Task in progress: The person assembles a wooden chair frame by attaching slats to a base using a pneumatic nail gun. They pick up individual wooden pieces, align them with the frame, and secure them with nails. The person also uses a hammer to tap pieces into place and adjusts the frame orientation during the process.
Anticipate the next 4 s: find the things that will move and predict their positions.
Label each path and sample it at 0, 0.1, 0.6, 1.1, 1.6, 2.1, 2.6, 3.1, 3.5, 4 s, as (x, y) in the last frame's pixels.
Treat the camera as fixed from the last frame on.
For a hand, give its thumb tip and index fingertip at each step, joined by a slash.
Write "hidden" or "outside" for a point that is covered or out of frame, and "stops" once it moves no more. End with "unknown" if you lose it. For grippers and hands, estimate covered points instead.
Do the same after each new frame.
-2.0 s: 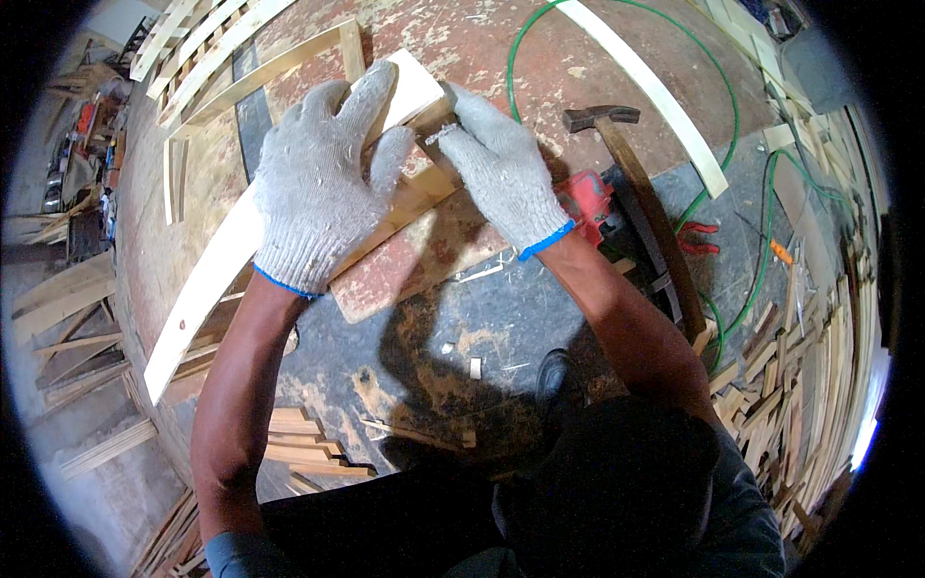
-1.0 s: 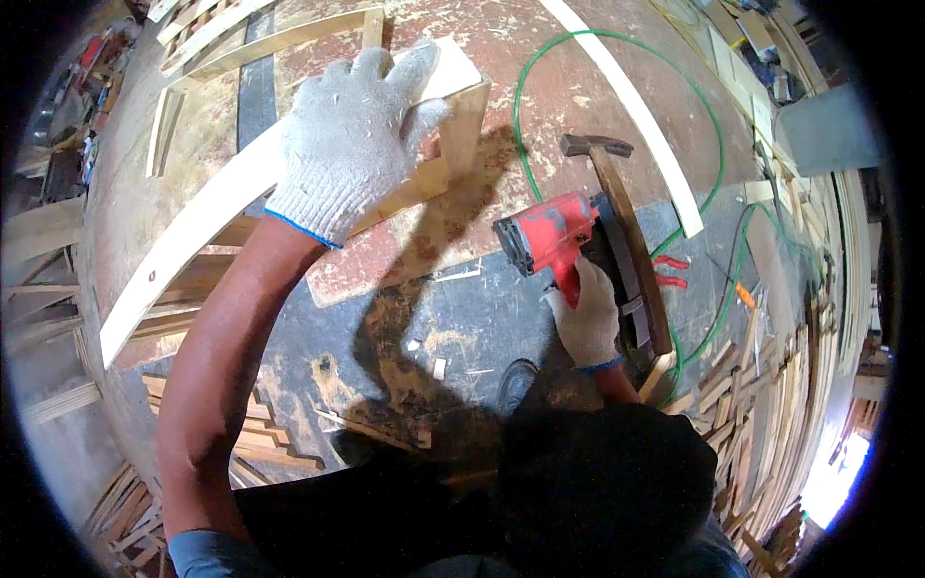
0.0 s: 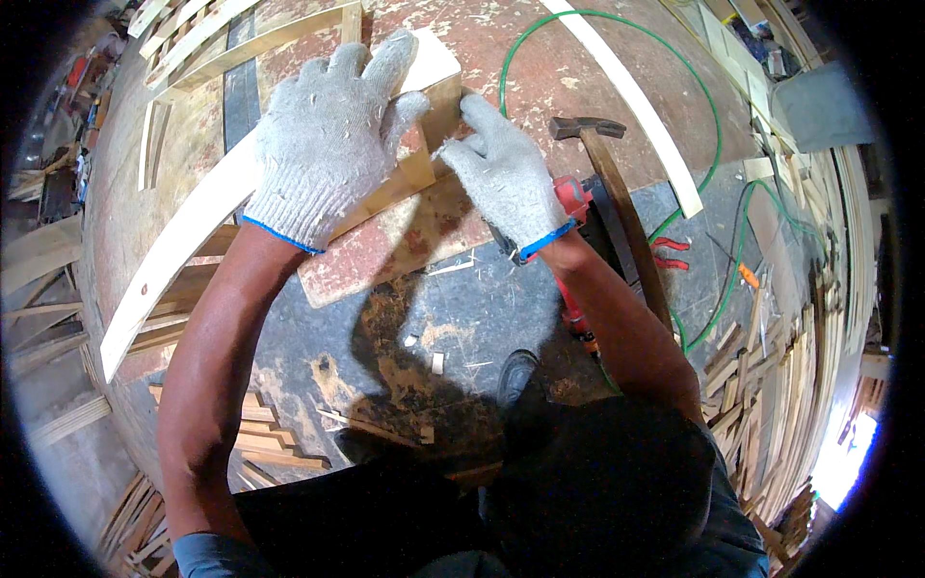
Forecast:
red pneumatic nail gun: (572, 217) (572, 217) (572, 217) (562, 230) (695, 160) outside outside outside outside outside
curved slatted wooden chair frame: (253, 202) (254, 203) (244, 208) (228, 220) (226, 228) (232, 218) (235, 220) (232, 221) (234, 220) (229, 228)
left hand: (407, 101)/(401, 43) (406, 101)/(402, 42) (405, 98)/(398, 45) (405, 98)/(402, 43) (403, 97)/(395, 45) (418, 84)/(405, 44) (429, 80)/(407, 50) (418, 89)/(383, 31) (421, 92)/(379, 28) (396, 92)/(379, 63)
right hand: (446, 150)/(459, 111) (445, 148)/(459, 108) (495, 173)/(500, 144) (554, 273)/(575, 254) (687, 248)/(675, 232) (698, 31)/(698, 65) outside/(677, 23) outside/(660, 5) outside/(660, 2) outside

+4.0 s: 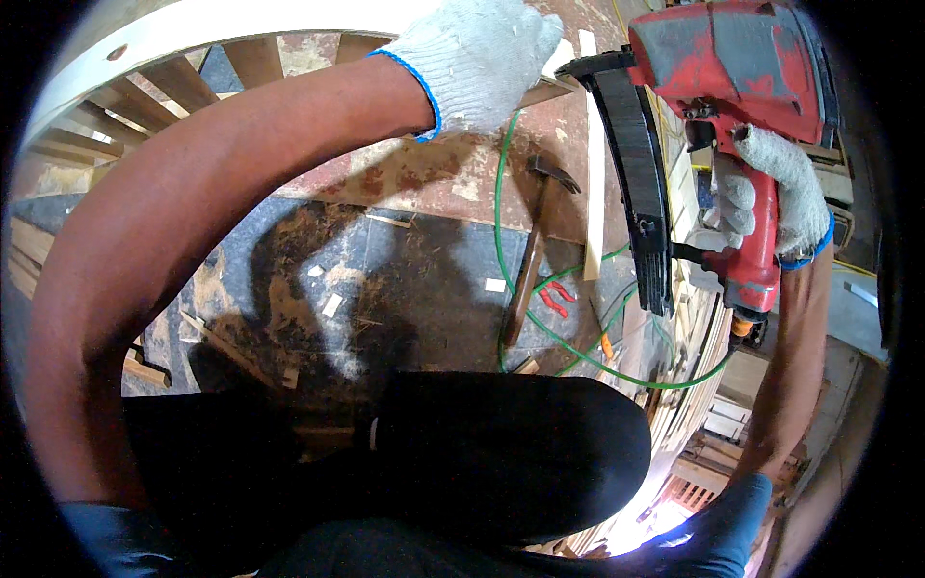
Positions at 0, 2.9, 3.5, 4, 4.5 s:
red pneumatic nail gun: (718, 123) hidden (411, 265) stops
curved slatted wooden chair frame: (263, 46) (152, 105) (171, 97) (272, 41) (245, 33)
short wooden end slat: hidden hidden (51, 241) (69, 151) (130, 93)
left hand: (528, 68)/(531, 39) (161, 344)/(154, 329) (38, 232)/(39, 217) (63, 123)/(70, 111) (136, 109)/(134, 88)
right hand: (743, 124)/(743, 177) (294, 18)/(305, 3) outside outside outside

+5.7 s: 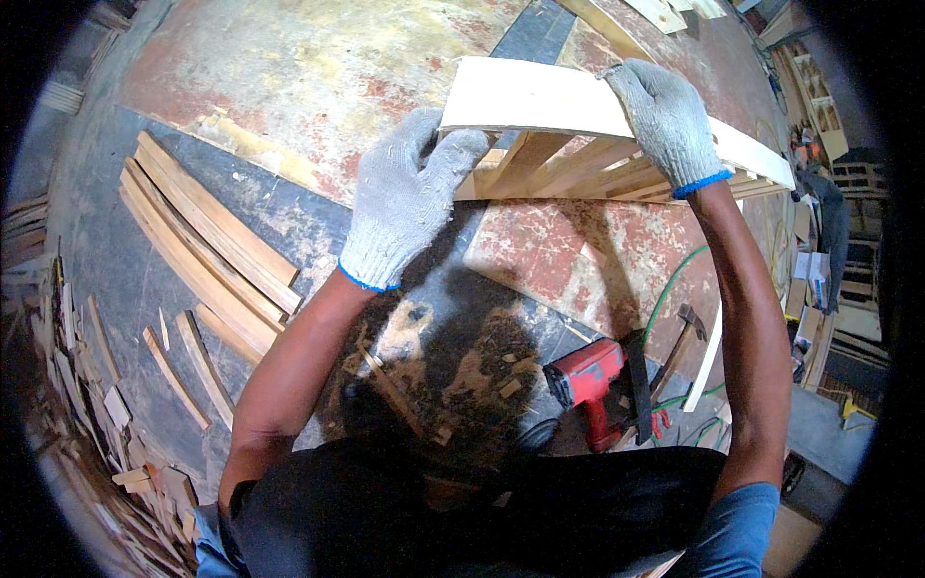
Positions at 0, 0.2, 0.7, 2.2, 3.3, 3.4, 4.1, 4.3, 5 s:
red pneumatic nail gun: (594, 381) (594, 381) (594, 381) (594, 381) (594, 381) (594, 381) (595, 381) (597, 382) (699, 322)
curved slatted wooden chair frame: (585, 142) (585, 143) (584, 141) (557, 151) (552, 153) (563, 156) (578, 141) (602, 153) (583, 153)
short wooden end slat: (460, 171) (461, 176) (449, 149) (452, 142) (449, 168) (458, 168) (448, 160) (467, 176) (462, 173)
left hand: (476, 137)/(465, 132) (475, 143)/(461, 130) (475, 145)/(465, 84) (472, 150)/(466, 100) (455, 123)/(466, 76) (459, 127)/(471, 78) (437, 114)/(442, 71) (467, 138)/(470, 87) (467, 141)/(471, 88)
right hand: (618, 73)/(616, 84) (619, 73)/(619, 86) (618, 79)/(624, 82) (534, 69)/(543, 71) (526, 69)/(535, 76) (534, 83)/(534, 73) (603, 394)/(619, 379) (592, 398)/(616, 380) (684, 382)/(682, 387)

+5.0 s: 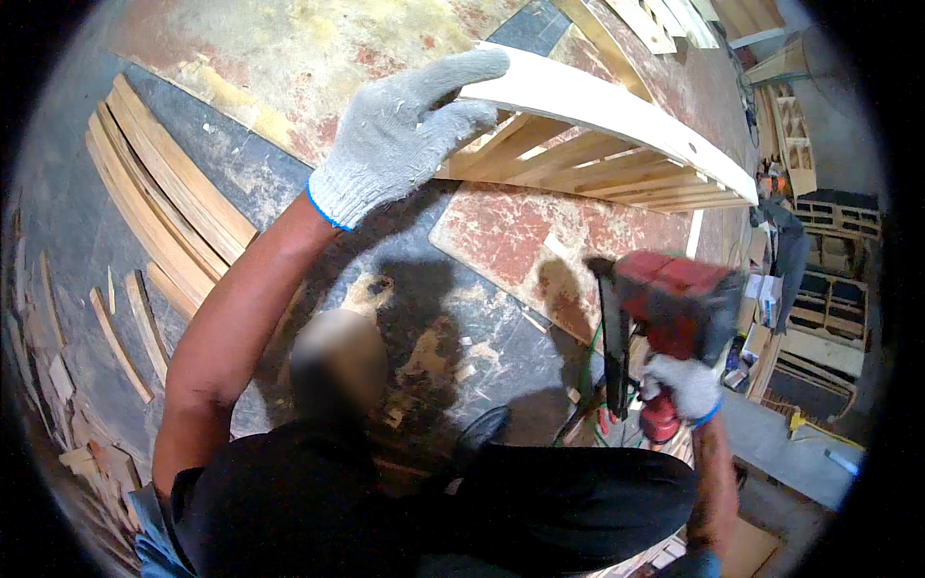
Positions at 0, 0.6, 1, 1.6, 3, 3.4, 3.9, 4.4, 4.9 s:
red pneumatic nail gun: (665, 321) (723, 160) (702, 146) (726, 158) (687, 130) (664, 118) (665, 124) (733, 250) (665, 346)
curved slatted wooden chair frame: (585, 142) (556, 131) (552, 134) (557, 145) (556, 138) (555, 140) (548, 143) (573, 133) (623, 172)
short wooden end slat: (465, 142) hidden hidden hidden (494, 108) (498, 115) (491, 117) (486, 126) (455, 152)
left hand: (477, 111)/(489, 63) (490, 125)/(505, 79) (487, 127)/(500, 83) (490, 120)/(506, 74) (500, 138)/(497, 104) (491, 139)/(492, 106) (486, 143)/(486, 107) (491, 150)/(480, 99) (497, 141)/(482, 98)
right hand: (645, 379)/(642, 384) (789, 291)/(753, 267) (780, 284)/(745, 258) (772, 291)/(756, 243) (778, 234)/(747, 230) (787, 237)/(743, 223) (780, 257)/(743, 229) (727, 338)/(724, 342) (635, 367)/(637, 390)

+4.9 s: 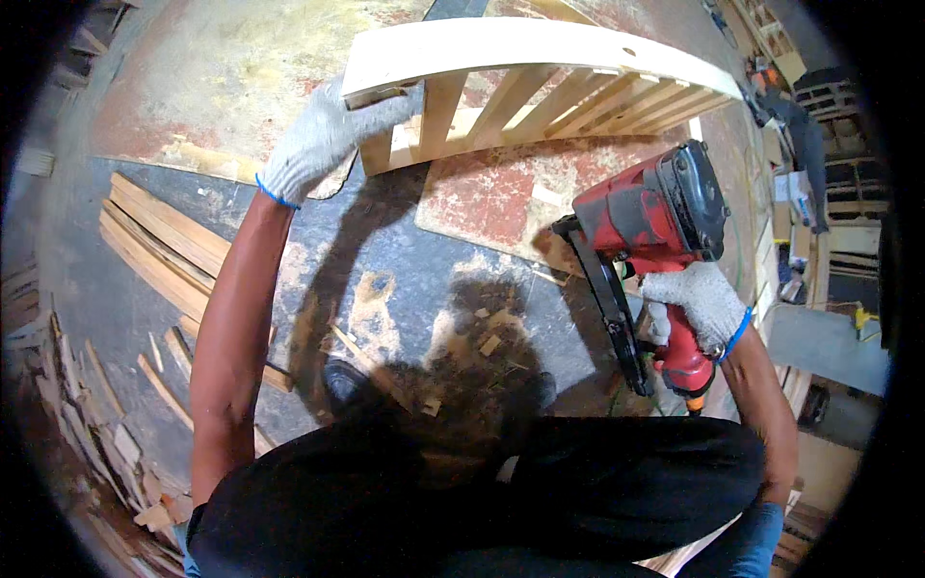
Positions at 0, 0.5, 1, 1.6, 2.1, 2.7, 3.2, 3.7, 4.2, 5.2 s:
red pneumatic nail gun: (650, 246) (638, 253) (594, 266) (577, 282) (596, 305) (591, 292) (590, 297) (594, 297) (617, 259) (674, 219)
curved slatted wooden chair frame: (542, 90) (534, 89) (515, 79) (572, 77) (566, 194) (618, 113) (593, 108) (596, 108) (601, 111) (584, 107)
short wooden end slat: (376, 137) (375, 136) (357, 131) (388, 144) (419, 234) (480, 170) (468, 160) stops
left hand: (400, 112)/(387, 83) (392, 113)/(388, 94) (389, 95)/(388, 77) (413, 129)/(405, 109) (476, 313)/(473, 254) (515, 167)/(496, 126) (503, 143)/(491, 108) (501, 142)/(489, 113) (504, 146)/(500, 126) (504, 148)/(493, 127)
right hand: (641, 284)/(651, 310) (634, 300)/(641, 326) (591, 302)/(599, 304) (567, 316)/(567, 296) (577, 333)/(582, 322) (566, 322)/(558, 285) (572, 328)/(566, 291) (576, 326)/(573, 295) (611, 295)/(601, 294) (671, 252)/(655, 259)

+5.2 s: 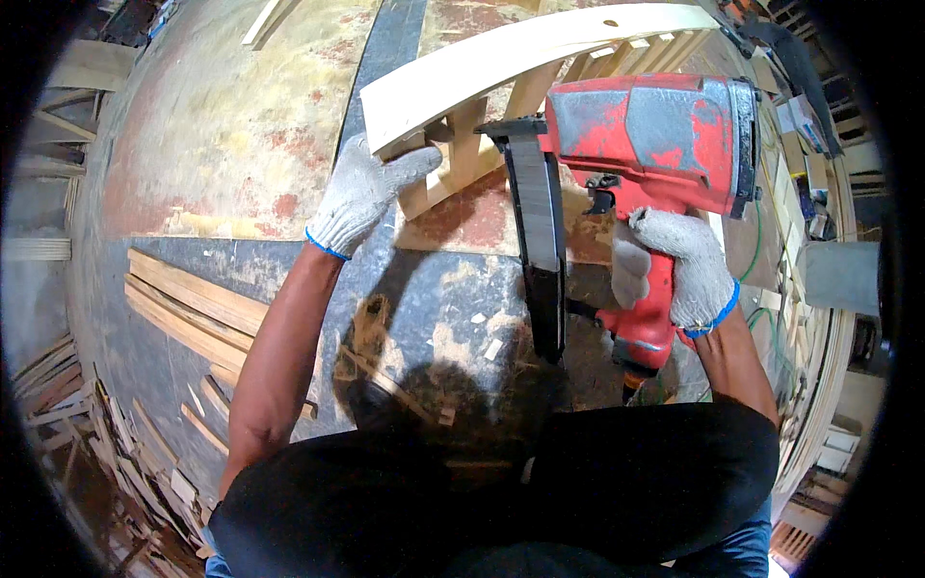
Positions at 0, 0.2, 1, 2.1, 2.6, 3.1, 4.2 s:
red pneumatic nail gun: (629, 181) (613, 204) (522, 264) (675, 121) (665, 112) (652, 66) (609, 21)
curved slatted wooden chair frame: (506, 90) (511, 87) (520, 80) (478, 104) stops
left hand: (430, 158)/(423, 139) (437, 153)/(430, 134) (422, 159)/(417, 142) (425, 153)/(415, 134) (423, 156)/(410, 123) (424, 148)/(416, 130) (433, 154)/(424, 137)
right hand: (633, 220)/(617, 232) (594, 280)/(589, 287) (554, 251)/(542, 216) (685, 198)/(688, 195) (669, 149)/(684, 182) (679, 97)/(693, 131) (646, 22)/(699, 70)

